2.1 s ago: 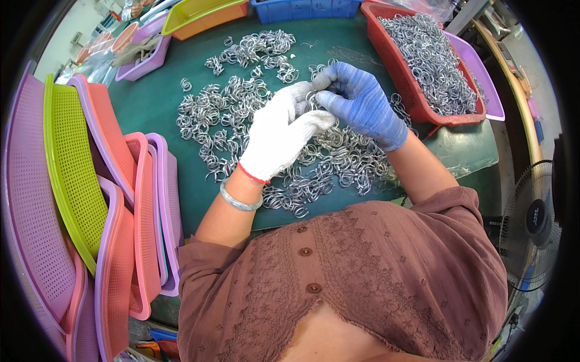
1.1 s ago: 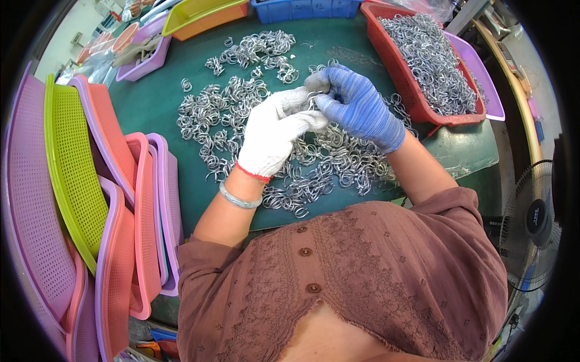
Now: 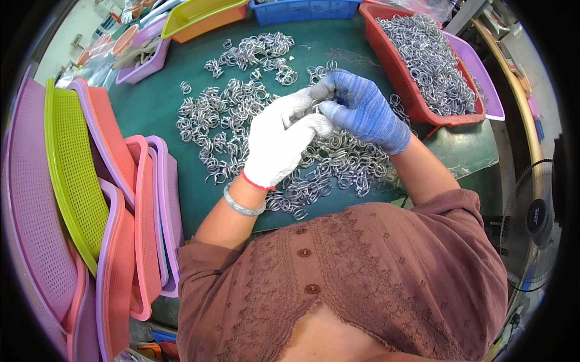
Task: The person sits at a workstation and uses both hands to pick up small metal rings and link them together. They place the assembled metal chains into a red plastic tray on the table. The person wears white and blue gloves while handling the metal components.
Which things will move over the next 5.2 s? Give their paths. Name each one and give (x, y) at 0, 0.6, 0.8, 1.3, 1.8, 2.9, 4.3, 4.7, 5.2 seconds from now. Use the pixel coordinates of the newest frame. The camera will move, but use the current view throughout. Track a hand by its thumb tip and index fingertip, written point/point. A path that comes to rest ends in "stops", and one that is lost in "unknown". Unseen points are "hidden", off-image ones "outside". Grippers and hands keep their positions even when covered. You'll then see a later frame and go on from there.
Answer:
small linked metal rings: (316, 107) (313, 107) (317, 108) (314, 106) (309, 106) (326, 97) (434, 102) (444, 103) hidden
left hand: (323, 121)/(325, 93) (320, 120)/(326, 97) (318, 122)/(322, 98) (304, 117)/(310, 96) (301, 101)/(316, 89) (313, 104)/(316, 111) (379, 82)/(394, 107) (387, 84)/(399, 105) (458, 75)/(441, 66)
right hand: (321, 107)/(314, 99) (320, 109)/(312, 100) (322, 110)/(315, 102) (316, 113)/(311, 102) (303, 118)/(309, 98) (333, 105)/(320, 90) (443, 102)/(425, 91) (451, 103)/(436, 94) (491, 77)/(491, 70)

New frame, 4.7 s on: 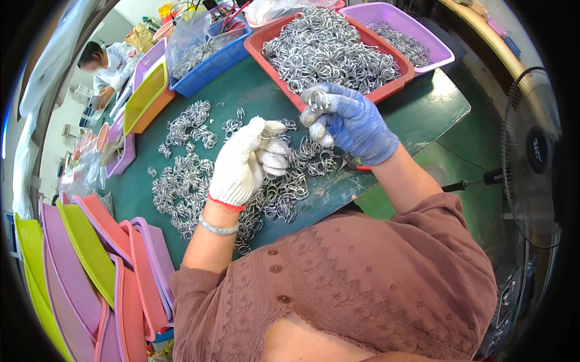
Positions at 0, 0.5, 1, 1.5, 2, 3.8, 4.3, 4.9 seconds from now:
small metal ring piece: hidden hidden hidden hidden (258, 130) (215, 141) hidden hidden
left hand: (253, 121)/(281, 129) (321, 59)/(300, 65) (234, 99)/(234, 89) (249, 187)/(242, 177) (237, 189)/(232, 173) (227, 195)/(216, 183) (226, 185)/(204, 158) (106, 155)/(139, 166)
right hand: (326, 97)/(306, 98) (413, 22)/(410, 14) (319, 111)/(302, 101) (260, 138)/(265, 130) (266, 132)/(257, 127) (224, 144)/(209, 140) (316, 40)/(308, 14) (177, 223)/(150, 198)

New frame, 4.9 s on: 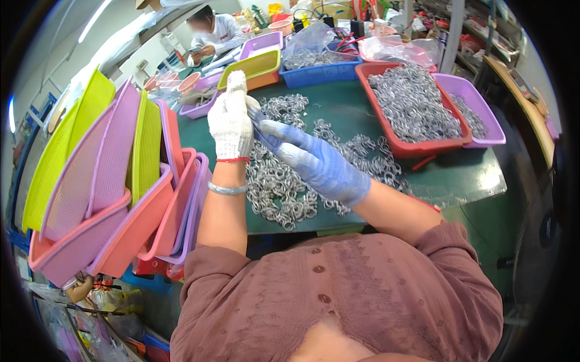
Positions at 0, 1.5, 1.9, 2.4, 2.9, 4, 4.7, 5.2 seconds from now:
clear plastic bag with dark contents: (395, 49) (395, 49) (395, 49) (386, 60) (387, 62) (387, 38) (384, 63) (385, 58)
left hand: (236, 78)/(253, 105) (394, 182)/(406, 173) (314, 166)/(346, 160) (316, 196)/(324, 198) (326, 196)/(333, 199) (377, 218)/(384, 221) (338, 216)/(342, 220) (338, 210)/(343, 215)
right hand: (283, 151)/(261, 127) (431, 82)/(439, 71) (407, 58)/(402, 51) (396, 80)/(395, 68) (396, 80)/(393, 66) (406, 176)/(396, 183) (399, 75)/(393, 56) (399, 69)/(397, 64)

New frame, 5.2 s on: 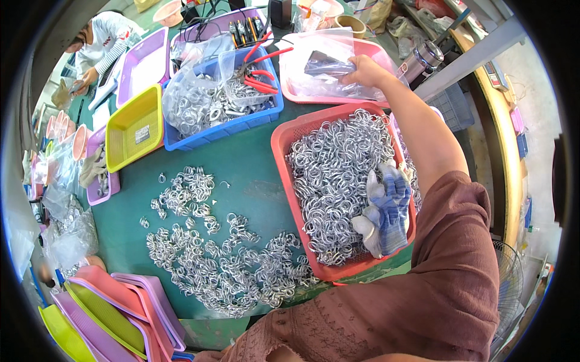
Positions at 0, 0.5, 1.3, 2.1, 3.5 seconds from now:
left hand: (273, 317)/(278, 311) (271, 324)/(276, 318) (290, 333)/(294, 327) (272, 361)/(272, 347) (281, 353)/(272, 342)
right hand: (344, 82)/(342, 69) (318, 73)/(317, 60) (292, 155)/(285, 138) (308, 342)/(305, 338) (313, 327)/(310, 323)

